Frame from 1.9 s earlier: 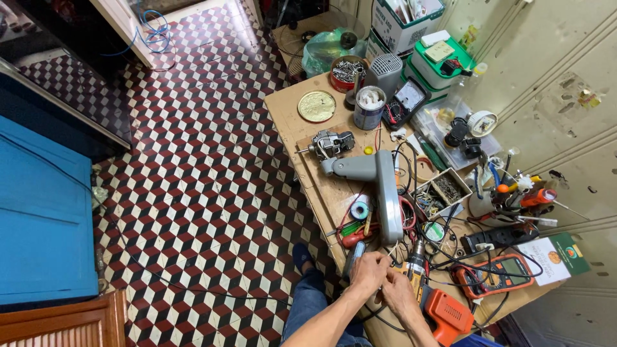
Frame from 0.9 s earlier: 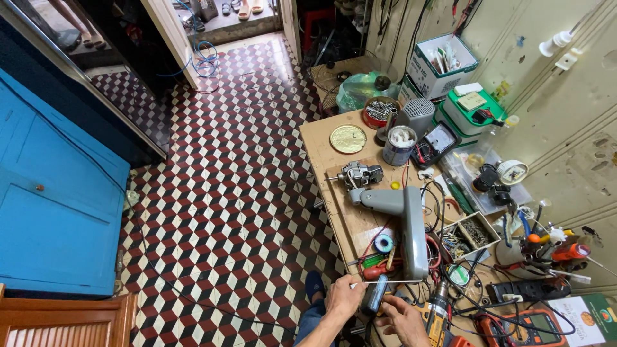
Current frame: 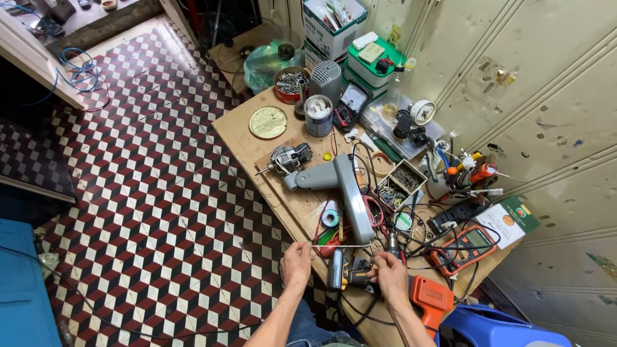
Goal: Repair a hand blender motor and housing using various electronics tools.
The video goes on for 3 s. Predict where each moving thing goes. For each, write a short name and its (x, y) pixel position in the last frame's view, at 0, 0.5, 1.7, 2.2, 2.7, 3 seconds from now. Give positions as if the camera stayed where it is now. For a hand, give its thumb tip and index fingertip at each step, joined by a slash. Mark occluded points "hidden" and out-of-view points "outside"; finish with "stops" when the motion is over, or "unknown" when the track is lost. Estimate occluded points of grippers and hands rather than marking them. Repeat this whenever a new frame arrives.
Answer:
left hand: (309, 243)/(307, 246) (309, 252)/(305, 250) (359, 253)/(349, 243) (362, 250)/(349, 243) (361, 250)/(349, 238) (362, 249)/(349, 233)
right hand: (375, 259)/(370, 256) (368, 256)/(367, 251) (377, 266)/(371, 265) (372, 269)/(369, 266) (378, 277)/(374, 274) (379, 278)/(374, 275)

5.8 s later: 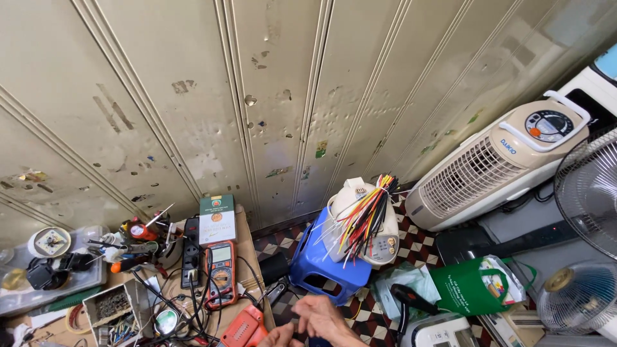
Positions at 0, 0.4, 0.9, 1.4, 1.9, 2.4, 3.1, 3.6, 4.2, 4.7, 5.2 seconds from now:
orange soldering gun: (245, 330) (245, 330) (245, 330) (245, 330) (245, 330) (235, 337) (243, 323) stops
bundle of colored heat-shrink tubes: (366, 216) (366, 216) (371, 210) (362, 210) (354, 214) (354, 214) (354, 214) (354, 214) hidden hidden hidden
left hand: (292, 325)/(301, 333) (350, 247)/(332, 235) (366, 267)/(364, 260) (284, 298)/(291, 298) outside/(230, 346) outside outside outside outside outside outside
right hand: (297, 309)/(294, 311) (392, 228)/(381, 235) (371, 229)/(382, 209) (354, 249)/(374, 219) (286, 305)/(285, 271) outside/(239, 318) outside/(230, 340) outside outside outside outside

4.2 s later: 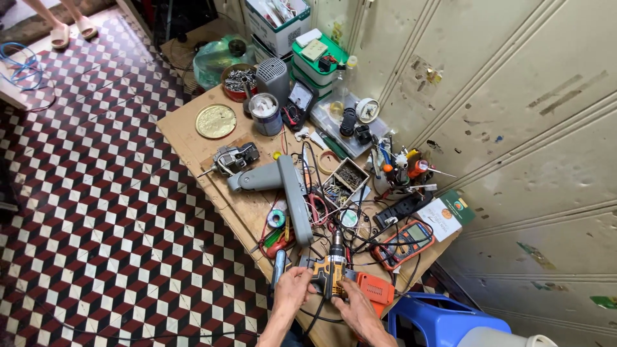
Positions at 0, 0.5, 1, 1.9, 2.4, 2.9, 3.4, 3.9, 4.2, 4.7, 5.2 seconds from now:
yellow and black cordless drill: (333, 274) (327, 262) stops
left hand: (310, 270)/(311, 274) (306, 278)/(307, 278) (297, 286)/(296, 282) (306, 252)/(292, 236) (303, 254)/(289, 239) (301, 249)/(288, 233) (299, 253)/(295, 235) (297, 258)/(290, 235) stops
right hand: (335, 299)/(343, 281) (313, 274)/(307, 274) (322, 248)/(322, 235) (329, 222)/(326, 214) (333, 218)/(326, 208) (328, 236)/(329, 234) (311, 256)/(310, 255) (314, 259)/(311, 258) (313, 261)/(311, 261) (311, 260)/(308, 253) (307, 277)/(301, 271)

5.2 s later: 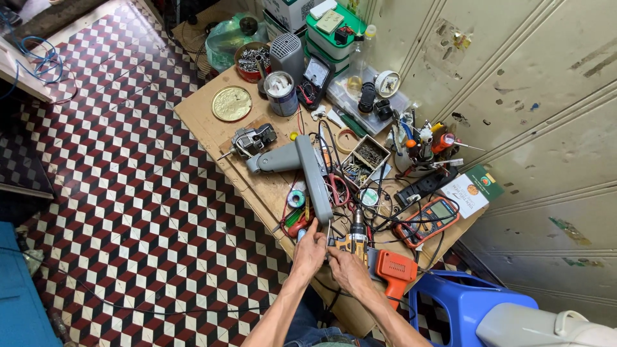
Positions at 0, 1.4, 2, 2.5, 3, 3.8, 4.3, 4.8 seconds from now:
left hand: (322, 238)/(314, 218) (151, 305)/(158, 294) (59, 286)/(59, 280) outside outside outside outside outside
right hand: (335, 257)/(328, 251) (171, 307)/(168, 285) (33, 270)/(44, 253) outside outside outside outside (23, 184)/(29, 184)

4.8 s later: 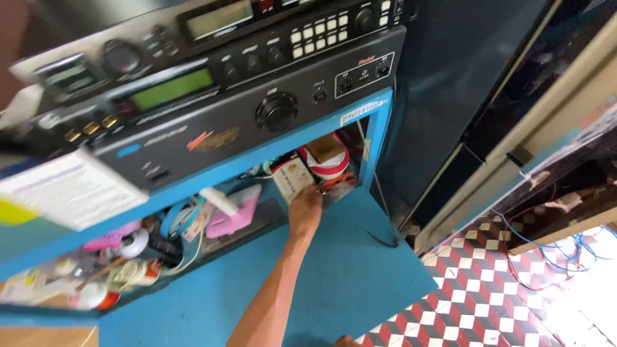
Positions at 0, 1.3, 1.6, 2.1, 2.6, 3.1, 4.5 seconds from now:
brown leather wallet: (325, 148) (342, 221) (344, 242) (300, 210) (268, 227) (258, 231) (261, 229)
left hand: (316, 195)/(316, 189) (322, 237)/(320, 229) (322, 256)/(331, 245) (316, 206)/(280, 198) (252, 217)/(244, 195) (249, 219)/(237, 198) (258, 231)/(238, 202)
right hand: (324, 344)/(326, 338) (367, 205)/(371, 184) (356, 233)/(351, 225) (331, 246)/(329, 229) (285, 216)/(283, 205) (275, 217)/(275, 207) (275, 216)/(282, 207)

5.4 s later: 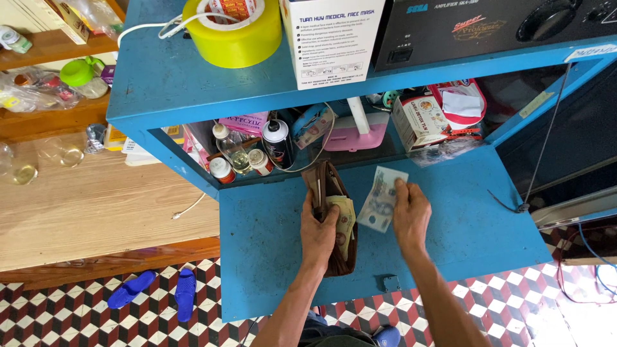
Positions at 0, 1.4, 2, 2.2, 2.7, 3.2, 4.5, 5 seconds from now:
blue drop-down cabinet door: (376, 234) (376, 234) (376, 234) (376, 234) (376, 234) (376, 234) (340, 156) (340, 143)
key with black fob: hidden hidden hidden hidden hidden hidden (299, 132) (323, 135)
brown leather wallet: (332, 220) (316, 214) (278, 216) (278, 187) (381, 132) (447, 128) hidden hidden
light blue banknote: (382, 200) (339, 184) (339, 184) (319, 201) (344, 247) (413, 280) (307, 205) outside
yellowish banknote: (342, 222) (341, 222) (345, 202) (352, 212) (360, 256) (367, 290) (308, 231) outside
left hand: (337, 208)/(312, 189) (342, 211)/(307, 189) (268, 202)/(288, 202) (278, 206)/(288, 198) (356, 152)/(371, 151) (371, 256)/(382, 273) (302, 223)/(315, 231) (432, 338)/outside
right hand: (404, 182)/(398, 193) (355, 216)/(350, 215) (356, 193)/(361, 190) (359, 206)/(363, 202) (371, 261)/(370, 257) (401, 284)/(406, 278) (296, 142)/(297, 142) outside/(456, 338)

